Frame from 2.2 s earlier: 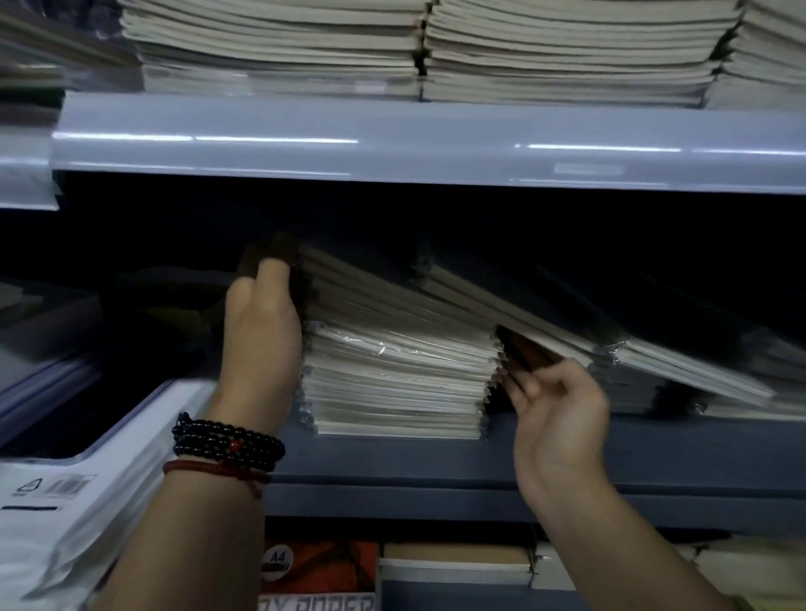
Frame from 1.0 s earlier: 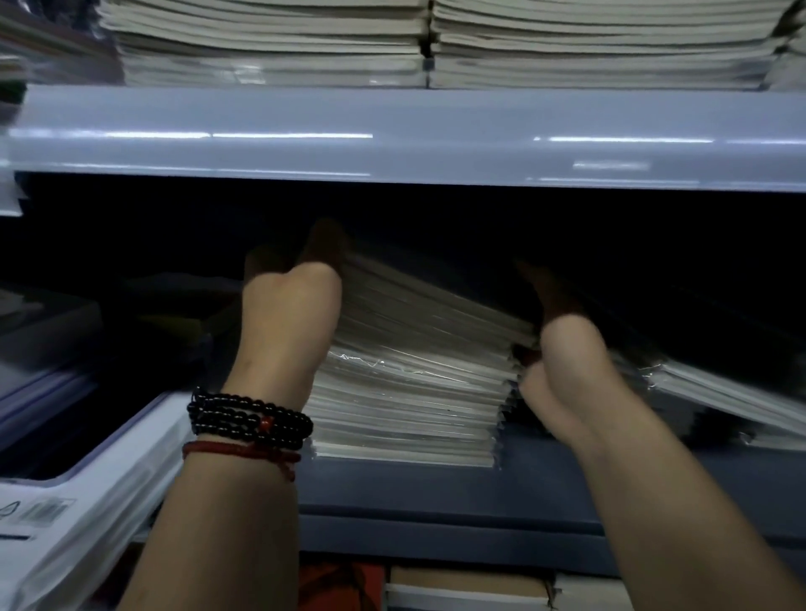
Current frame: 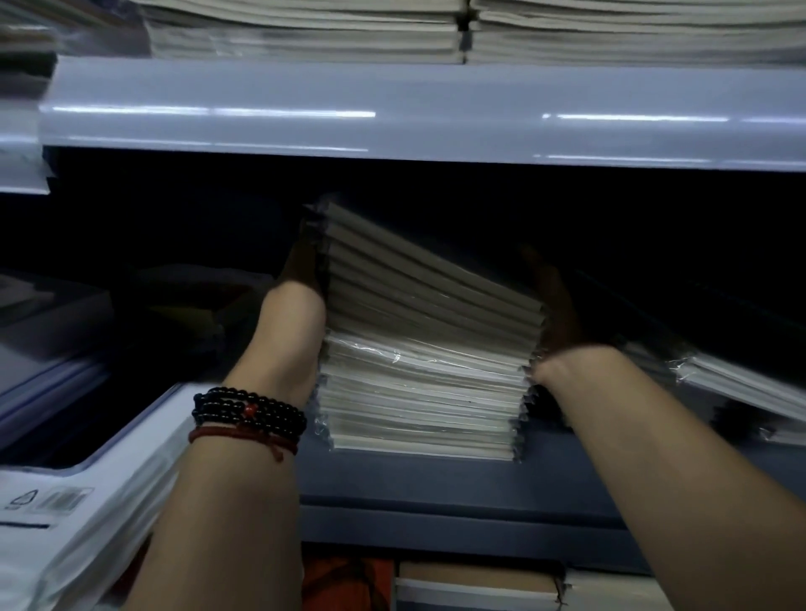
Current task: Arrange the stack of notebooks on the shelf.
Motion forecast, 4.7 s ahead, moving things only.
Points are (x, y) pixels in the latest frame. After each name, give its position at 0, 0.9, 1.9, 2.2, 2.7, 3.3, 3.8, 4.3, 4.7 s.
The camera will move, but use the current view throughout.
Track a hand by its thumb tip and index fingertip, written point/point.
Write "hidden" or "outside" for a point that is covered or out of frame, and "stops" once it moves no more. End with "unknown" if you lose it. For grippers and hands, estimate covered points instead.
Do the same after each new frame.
tall stack of plastic-wrapped spiral notebooks: (426, 365) (428, 364) (425, 359) (420, 358) (418, 359) (420, 363) (421, 361) (420, 360) (415, 353)
small bunch of wrapped spiral notebooks: (435, 256) (436, 259) (428, 247) (417, 249) (420, 251) (439, 263) (411, 251) (414, 252) (407, 252)
left hand: (309, 229)/(336, 251) (316, 196)/(330, 181) (295, 214)/(329, 219) (289, 212)/(343, 216) (274, 217)/(317, 248) (288, 223)/(333, 236) (276, 236)/(338, 237) (261, 221)/(299, 236) (286, 255)/(306, 291)
right hand: (513, 241)/(479, 273) (511, 245)/(496, 272) (513, 250)/(487, 268) (513, 247)/(497, 277) (521, 254)/(506, 297) (520, 266)/(518, 285) (510, 259)/(506, 295) (527, 255)/(503, 285) (521, 275)/(515, 285)

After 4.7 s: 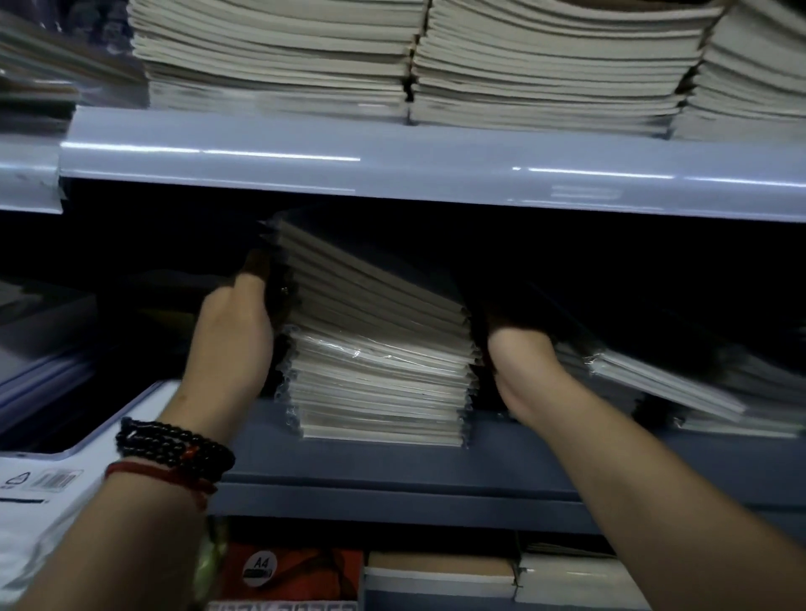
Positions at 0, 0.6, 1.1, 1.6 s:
bunch of white-covered spiral notebooks: (655, 372) (655, 372) (662, 363) (653, 349)
left hand: (266, 263)/(283, 295) (549, 414)/(569, 420) (627, 359)/(625, 368) (602, 359)/(581, 356)
right hand: (473, 284)/(471, 293) (649, 404)/(644, 356) (676, 425)/(657, 360) (800, 380)/(764, 372)

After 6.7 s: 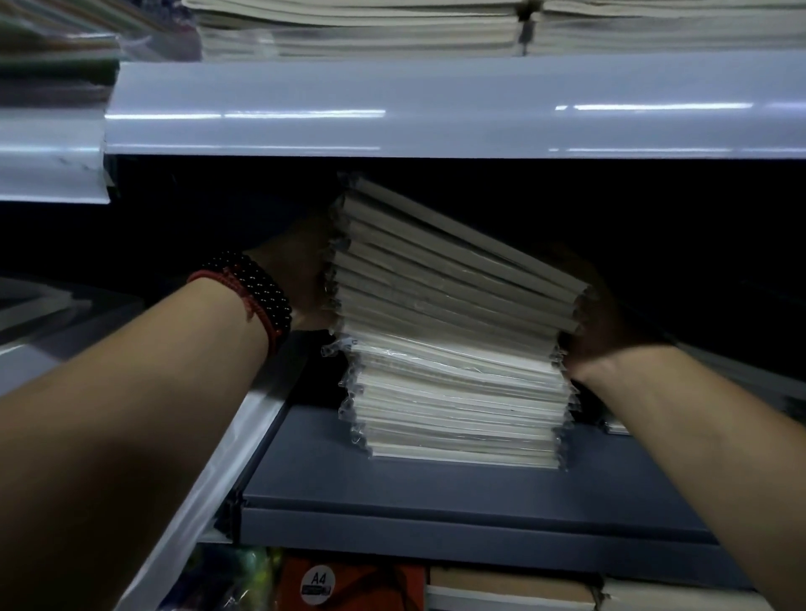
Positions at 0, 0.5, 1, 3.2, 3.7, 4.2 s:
bunch of white-covered spiral notebooks: hidden hidden (467, 253) hidden hidden (476, 271)

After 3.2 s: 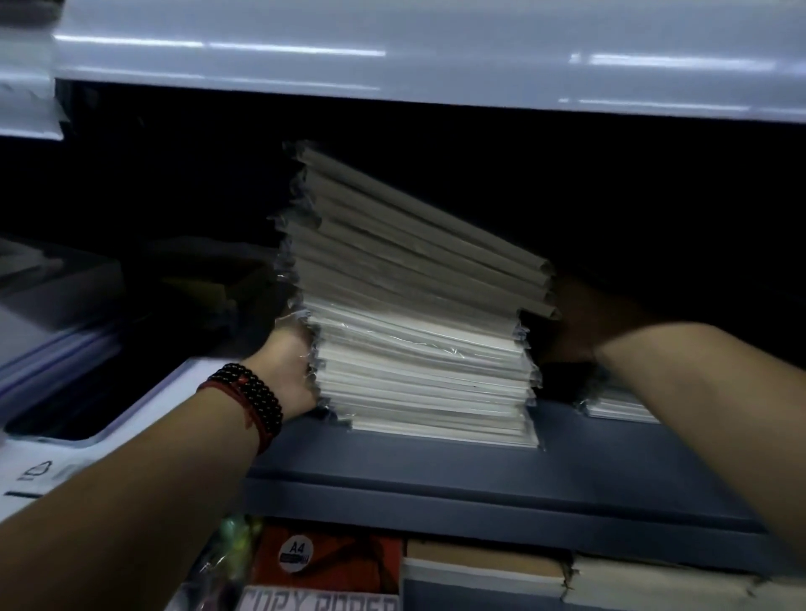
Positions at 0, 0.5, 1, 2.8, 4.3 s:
tall stack of plastic-wrapped spiral notebooks: hidden hidden (430, 338) (424, 336) (415, 323)
bunch of white-covered spiral notebooks: hidden hidden (467, 246) (424, 240) (410, 206)

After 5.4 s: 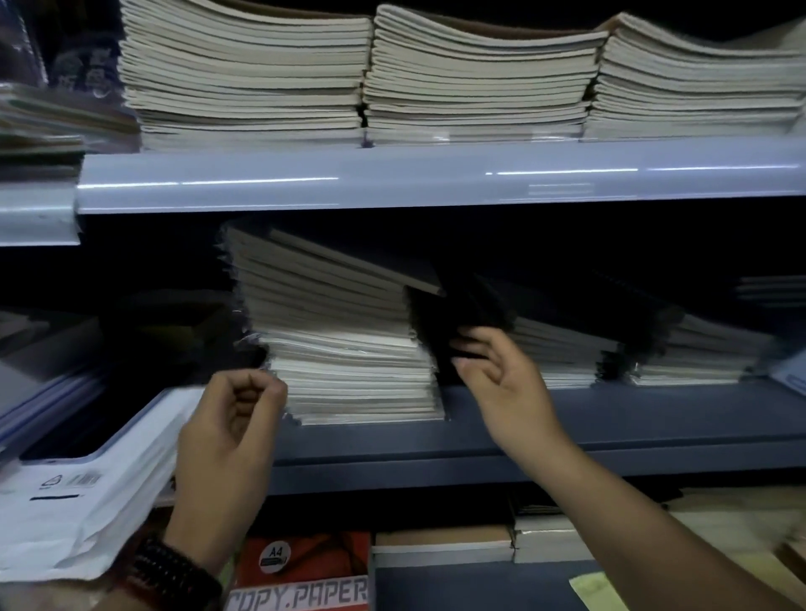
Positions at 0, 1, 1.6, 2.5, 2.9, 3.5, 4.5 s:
bunch of white-covered spiral notebooks: (340, 267) (351, 260) (309, 252) (310, 254) (314, 254) (313, 250) (322, 251)
left hand: (274, 383)/(279, 391) (263, 287)/(237, 245) (247, 280)/(224, 233) (239, 270)/(219, 216) (260, 271)/(228, 213) (242, 272)/(214, 215) (211, 345)/(206, 312)
right hand: (456, 360)/(453, 334) (436, 270)/(442, 267) (383, 257)/(402, 266) (374, 279)/(389, 246) (376, 280)/(390, 248) (379, 277)/(394, 249) (424, 302)/(423, 302)

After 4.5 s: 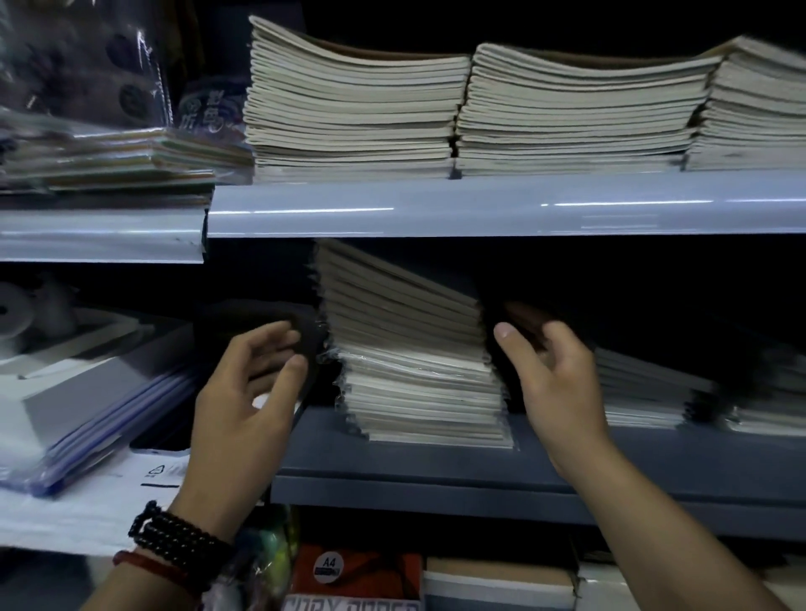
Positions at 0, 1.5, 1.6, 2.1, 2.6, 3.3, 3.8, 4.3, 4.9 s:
left hand: (298, 359)/(295, 327) (404, 431)/(382, 412) (391, 441)/(351, 409) (391, 434)/(354, 407) (390, 431)/(352, 400) (382, 411)/(359, 430) (383, 407)/(369, 414) (383, 393)/(375, 371) (361, 398)/(340, 378)
right hand: (500, 328)/(499, 328) (514, 435)/(521, 386) (495, 439)/(510, 383) (473, 433)/(495, 391) (473, 433)/(490, 392) (474, 417)/(492, 381) (473, 416)/(494, 379) (474, 402)/(494, 369) (477, 405)/(498, 371)

